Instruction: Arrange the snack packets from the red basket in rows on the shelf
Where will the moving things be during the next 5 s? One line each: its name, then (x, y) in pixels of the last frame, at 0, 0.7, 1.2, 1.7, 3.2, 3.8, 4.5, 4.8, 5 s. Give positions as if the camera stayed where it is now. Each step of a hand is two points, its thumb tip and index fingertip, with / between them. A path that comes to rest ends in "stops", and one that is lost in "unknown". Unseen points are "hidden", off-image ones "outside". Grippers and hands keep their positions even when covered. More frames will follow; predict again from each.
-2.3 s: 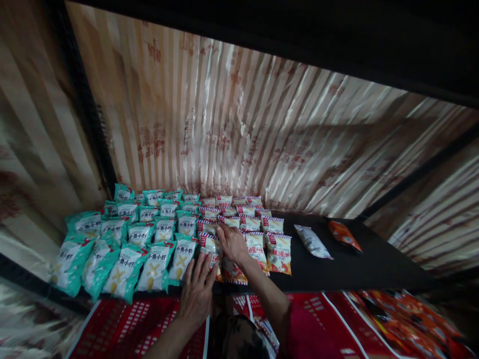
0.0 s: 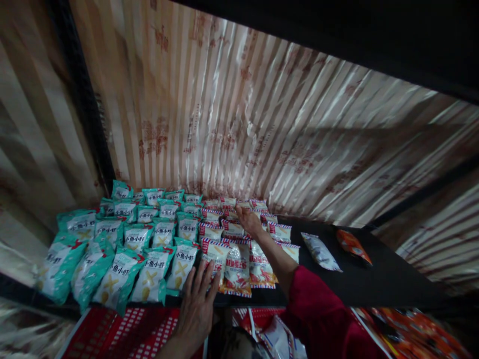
cream and red snack packet with striped edges: (261, 265) (261, 265) (261, 265) (261, 265) (270, 270) (271, 269) (266, 263) stops
left hand: (214, 297)/(221, 274) (214, 297)/(221, 273) (216, 298)/(221, 274) (214, 298)/(222, 274) (224, 311)/(231, 289) (260, 307)/(265, 287) (278, 307)/(277, 286) (281, 305)/(282, 284) (280, 305)/(279, 286)
right hand: (237, 208)/(237, 213) (231, 209)/(231, 212) (242, 211)/(239, 213) (247, 225)/(244, 229) (272, 281)/(261, 266) (286, 273)/(273, 260) (274, 266)/(263, 256) (275, 263)/(266, 249) (269, 252)/(265, 240)

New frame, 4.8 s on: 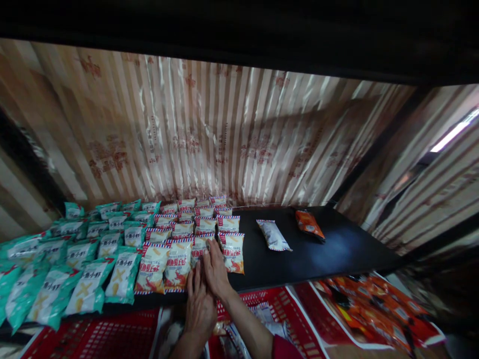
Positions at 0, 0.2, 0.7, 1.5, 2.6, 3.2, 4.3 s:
left hand: (215, 289)/(217, 270) (217, 290)/(216, 272) (214, 289)/(212, 270) (213, 291)/(211, 272) (208, 291)/(210, 265) (219, 293)/(218, 271) (226, 293)/(231, 269)
right hand: (206, 251)/(208, 241) (202, 242)/(206, 232) (195, 235)/(200, 226) (200, 229)/(200, 224) (207, 211)/(209, 208) (250, 255)/(253, 247) (238, 258)/(238, 247)

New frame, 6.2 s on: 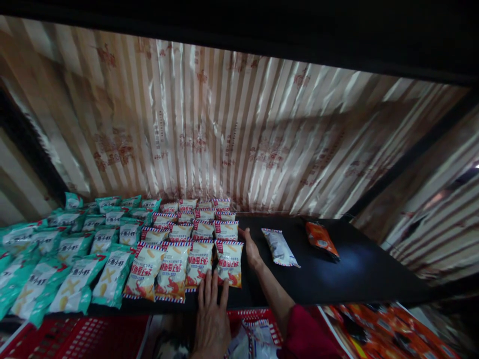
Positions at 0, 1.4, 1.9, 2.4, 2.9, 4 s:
left hand: (219, 307)/(227, 279) (222, 302)/(225, 275) (223, 302)/(225, 275) (219, 302)/(225, 274) (217, 304)/(224, 275) (204, 322)/(213, 300)
right hand: (247, 228)/(234, 228) (245, 211)/(234, 212) (244, 210)/(235, 211) (241, 206)/(232, 208) (253, 218)/(244, 217) (231, 281)/(237, 264)

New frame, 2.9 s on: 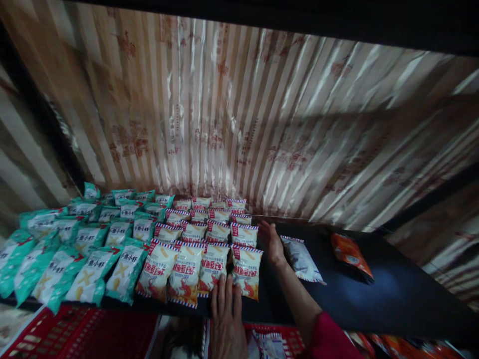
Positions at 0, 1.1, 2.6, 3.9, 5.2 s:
left hand: (232, 314)/(240, 284) (217, 333)/(227, 309) (215, 327)/(226, 302) (221, 326)/(233, 315) (227, 327)/(238, 306)
right hand: (273, 224)/(262, 222) (249, 293)/(255, 274) (240, 294)/(249, 274) (253, 275)/(262, 258) (271, 234)/(262, 229)

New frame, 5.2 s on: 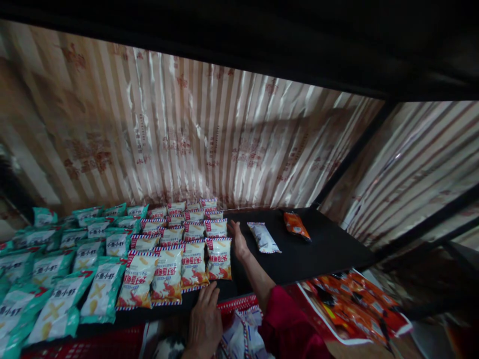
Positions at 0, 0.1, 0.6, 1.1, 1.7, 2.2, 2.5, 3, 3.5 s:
left hand: (210, 309)/(218, 290) (211, 309)/(218, 290) (211, 308)/(219, 289) (213, 314)/(221, 292) (217, 350)/(225, 317) outside outside outside outside
right hand: (239, 223)/(232, 220) (237, 222)/(230, 220) (241, 226)/(234, 223) (246, 269)/(238, 259) (242, 279)/(237, 265) (257, 349)/(246, 326) outside outside unknown

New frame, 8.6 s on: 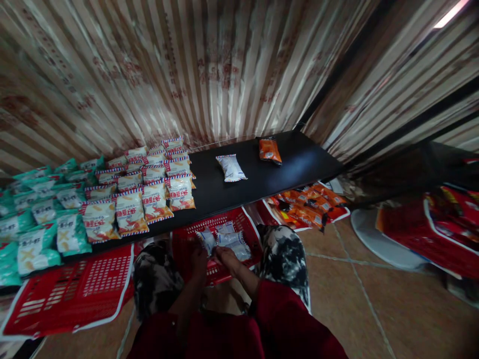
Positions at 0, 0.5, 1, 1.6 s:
white snack packet: (207, 240) (217, 245) (224, 249) (228, 257)
left hand: (206, 245)/(207, 247) (209, 255)/(208, 261) (204, 251)/(206, 254) (208, 254)/(206, 256)
right hand: (212, 245)/(216, 254) (226, 241)/(227, 245) (235, 250)/(235, 253) (235, 260)/(238, 259)

